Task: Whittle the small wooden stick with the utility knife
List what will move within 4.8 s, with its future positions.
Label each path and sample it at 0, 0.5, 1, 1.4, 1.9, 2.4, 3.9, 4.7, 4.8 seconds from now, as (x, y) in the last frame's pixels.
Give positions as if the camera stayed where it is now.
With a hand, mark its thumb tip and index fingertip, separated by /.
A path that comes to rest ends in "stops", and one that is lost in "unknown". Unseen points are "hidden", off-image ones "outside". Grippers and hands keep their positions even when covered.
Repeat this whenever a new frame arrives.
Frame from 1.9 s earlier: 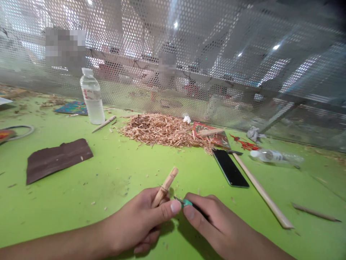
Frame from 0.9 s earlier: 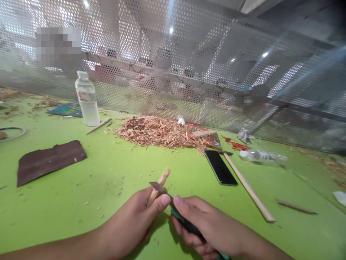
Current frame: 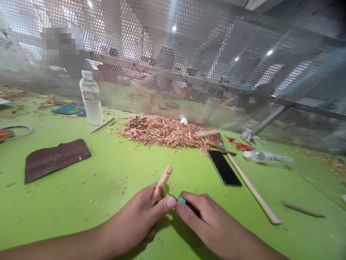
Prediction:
small notched wooden stick: (161, 186) (164, 187) (161, 188) (161, 188) (162, 188) (161, 186) (162, 191) stops
teal and black utility knife: (184, 202) (184, 217) (190, 201) (185, 205) (183, 208) (181, 205) (186, 208) stops
left hand: (179, 194)/(166, 206) (179, 198)/(176, 214) (184, 207)/(169, 211) (183, 204)/(166, 209) (180, 201)/(164, 217) (176, 194)/(165, 212) (182, 205)/(166, 229) (179, 202)/(163, 223) (181, 202)/(164, 223)
right hand: (170, 202)/(187, 222) (174, 196)/(186, 235) (175, 204)/(194, 221) (168, 217)/(193, 223) (168, 213)/(187, 224) (170, 209)/(181, 215) (170, 218)/(194, 225) (169, 221)/(182, 231) (170, 215)/(184, 232)

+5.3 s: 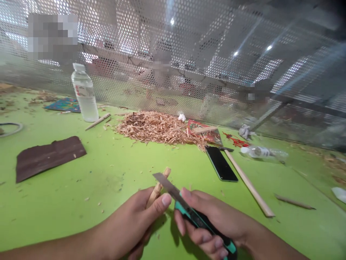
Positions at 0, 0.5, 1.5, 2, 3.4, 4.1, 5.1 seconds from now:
small notched wooden stick: (157, 190) (156, 182) (158, 183) (155, 183) (155, 183) (155, 183) (157, 185)
teal and black utility knife: (187, 209) (187, 180) (184, 184) (179, 194) (179, 195) (179, 196) (174, 196)
left hand: (172, 195)/(172, 214) (168, 185)/(158, 199) (168, 188)/(160, 200) (173, 189)/(161, 200) (171, 186)/(159, 202) (167, 182)/(158, 203) (172, 187)/(160, 207)
right hand: (174, 186)/(180, 230) (177, 176)/(180, 192) (177, 183)/(178, 197) (173, 195)/(176, 210) (172, 195)/(175, 208) (172, 196)/(177, 212) (167, 196)/(173, 216)

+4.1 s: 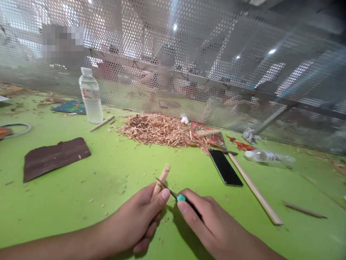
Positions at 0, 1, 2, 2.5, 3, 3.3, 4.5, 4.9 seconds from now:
teal and black utility knife: (183, 200) (178, 200) (182, 200) (181, 198) (178, 202) (188, 211) (184, 205) (184, 208)
left hand: (172, 185)/(161, 206) (176, 190)/(164, 210) (173, 191)/(165, 204) (173, 187)/(165, 209) unknown
right hand: (176, 200)/(182, 217) (171, 200)/(177, 221) (174, 201)/(178, 214) (174, 199)/(178, 218) (172, 196)/(181, 219) (178, 188)/(180, 220) (172, 216)/(185, 225) (171, 216)/(188, 225)

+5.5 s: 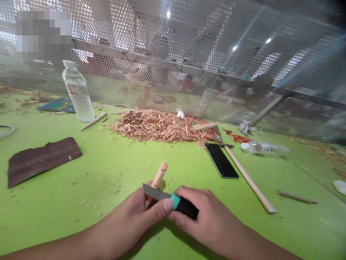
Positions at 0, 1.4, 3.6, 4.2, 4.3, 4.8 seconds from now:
small notched wooden stick: (155, 185) (155, 186) (158, 184) (157, 185) (159, 187) (135, 214)
teal and black utility knife: (178, 203) (179, 202) (193, 187) (186, 182) (185, 189) (232, 236)
left hand: (180, 203)/(175, 201) (181, 202)/(166, 213) (165, 191)/(165, 189) (171, 195)/(166, 179) (172, 199)/(167, 182) (145, 239)/(147, 216)
right hand: (165, 213)/(181, 214) (165, 211)/(185, 216) (188, 171)/(179, 193) (171, 186)/(173, 190) (175, 196)/(171, 190) (224, 242)/(211, 212)

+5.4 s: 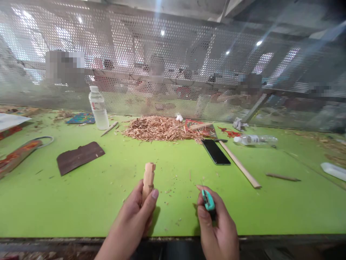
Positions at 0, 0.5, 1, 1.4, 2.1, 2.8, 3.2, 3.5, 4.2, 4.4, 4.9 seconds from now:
small notched wooden stick: (148, 183) (152, 183) (153, 183) (153, 183) (153, 183) (153, 185) (154, 186) (155, 188) (154, 191) (156, 179) (158, 166)
teal and black utility knife: (208, 201) (196, 202) (189, 197) (187, 196) (185, 197) (183, 195) (197, 197) (214, 181) (186, 168) (177, 157) (181, 155)
left hand: (158, 189)/(155, 186) (160, 189)/(157, 185) (162, 192)/(159, 190) (162, 193)/(160, 201) (162, 195)/(157, 182) (161, 194)/(150, 173) (159, 194)/(154, 176) (160, 192)/(157, 176) (161, 190)/(160, 182) (166, 183)/(164, 187) (164, 167)/(160, 173)
right hand: (198, 203)/(194, 192) (188, 204)/(188, 194) (184, 201)/(186, 190) (183, 201)/(186, 190) (182, 201)/(185, 191) (181, 201)/(184, 190) (191, 199)/(192, 190) (207, 184)/(200, 181) (179, 171)/(182, 181) (170, 162)/(178, 170) (176, 156)/(179, 167)

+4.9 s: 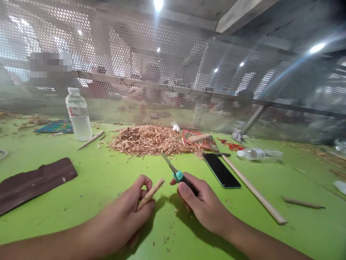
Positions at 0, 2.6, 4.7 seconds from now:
small notched wooden stick: (150, 195) (172, 210) (175, 225)
teal and black utility knife: (182, 178) (187, 185) (189, 189)
right hand: (176, 182)/(178, 196) (170, 203)/(177, 206) (173, 204)/(178, 210)

